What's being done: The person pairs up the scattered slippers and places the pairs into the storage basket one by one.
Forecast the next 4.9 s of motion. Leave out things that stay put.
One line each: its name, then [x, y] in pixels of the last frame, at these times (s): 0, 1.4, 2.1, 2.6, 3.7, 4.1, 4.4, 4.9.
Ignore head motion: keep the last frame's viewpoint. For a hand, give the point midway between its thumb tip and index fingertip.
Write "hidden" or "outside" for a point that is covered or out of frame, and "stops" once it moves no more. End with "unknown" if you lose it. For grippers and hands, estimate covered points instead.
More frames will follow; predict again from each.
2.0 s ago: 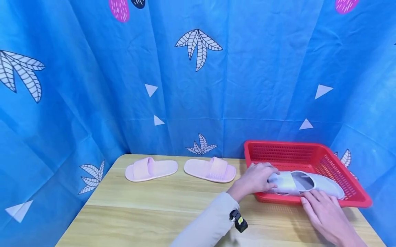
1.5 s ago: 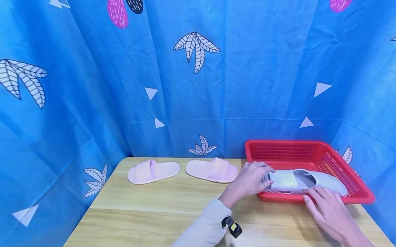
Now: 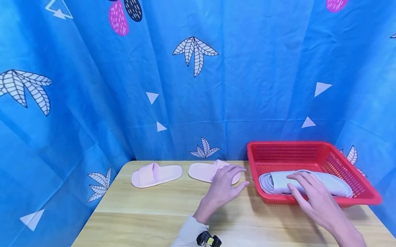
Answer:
left hand: [246, 177] [208, 164] [197, 161] [184, 159] [166, 158] [164, 158] [162, 160] [158, 161]
right hand: [286, 184] [257, 169] [241, 162] [232, 157] [220, 156] [217, 158] [216, 159] [215, 160]

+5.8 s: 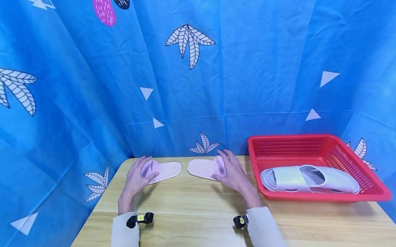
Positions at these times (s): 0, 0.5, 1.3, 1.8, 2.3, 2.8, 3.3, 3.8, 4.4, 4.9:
pink slipper: [156, 172] [156, 172] [156, 171] [155, 172] [155, 172] [156, 173] [156, 173] [153, 172] [148, 167] [148, 166]
pink slipper: [213, 169] [213, 169] [213, 169] [214, 170] [215, 170] [216, 170] [216, 171] [215, 169] [214, 163] [215, 158]
right hand: [213, 163] [214, 166] [214, 169] [215, 169] [216, 170] [216, 171] [217, 172] [217, 169] [217, 163] [218, 159]

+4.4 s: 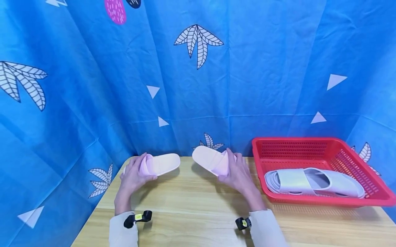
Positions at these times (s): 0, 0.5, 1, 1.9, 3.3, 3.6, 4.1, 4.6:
pink slipper: [153, 165] [153, 163] [154, 161] [157, 158] [169, 157] [173, 157] stops
pink slipper: [218, 163] [220, 158] [223, 154] [228, 150] [248, 152] [256, 151] [265, 151] [267, 152]
left hand: [147, 165] [147, 164] [149, 162] [152, 158] [164, 158] [168, 158] stops
right hand: [221, 163] [223, 159] [226, 156] [233, 153] [255, 157] [263, 156] [272, 156] [275, 158]

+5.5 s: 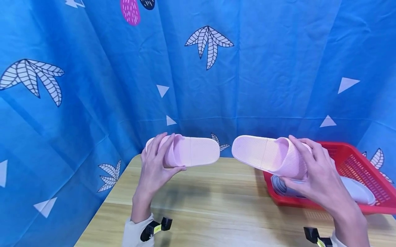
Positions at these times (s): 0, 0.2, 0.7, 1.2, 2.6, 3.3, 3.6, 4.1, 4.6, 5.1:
pink slipper: [183, 152] [184, 152] [187, 152] [189, 153] [195, 156] [198, 157] [200, 157] [203, 158] stops
pink slipper: [275, 156] [274, 157] [271, 158] [267, 160] [258, 163] [256, 163] [254, 164] [252, 165] [247, 166] [243, 167]
left hand: [177, 153] [178, 153] [182, 154] [186, 156] [192, 157] [195, 158] [197, 159] [200, 161] [203, 162] [206, 164]
right hand: [285, 161] [284, 162] [281, 164] [277, 165] [268, 167] [265, 168] [264, 168] [261, 169] [257, 170] [253, 171]

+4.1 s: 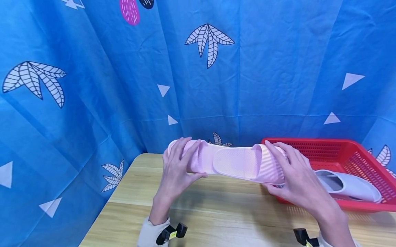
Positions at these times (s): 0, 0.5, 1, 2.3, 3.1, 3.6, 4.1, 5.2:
pink slipper: [204, 157] [205, 158] [204, 159] [212, 164] [217, 167] stops
pink slipper: [254, 163] [249, 165] [245, 166] [237, 168] [232, 169] stops
left hand: [201, 160] [205, 161] [207, 163] [216, 168] [222, 171] [222, 173] stops
right hand: [263, 167] [259, 169] [255, 169] [248, 173] [242, 173] [240, 174] stops

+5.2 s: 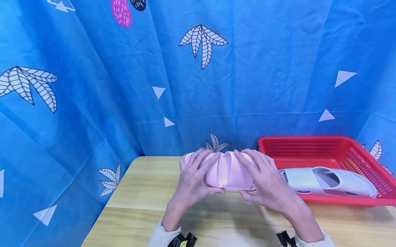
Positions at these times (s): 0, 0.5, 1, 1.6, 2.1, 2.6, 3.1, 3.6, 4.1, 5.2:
pink slipper: [215, 170] [215, 172] [216, 173] [218, 172] [217, 170] [217, 170] [221, 172] [221, 172] [225, 171] [255, 157]
pink slipper: [226, 171] [226, 173] [226, 173] [230, 173] [230, 169] [230, 169] [234, 171] [233, 170] [238, 169] [267, 154]
left hand: [221, 175] [216, 175] [219, 176] [220, 176] [218, 173] [218, 173] [222, 175] [221, 174] [226, 173] [253, 157]
right hand: [236, 174] [236, 176] [235, 176] [241, 177] [261, 175] [288, 184] [311, 196] [320, 199] [325, 199] [326, 199]

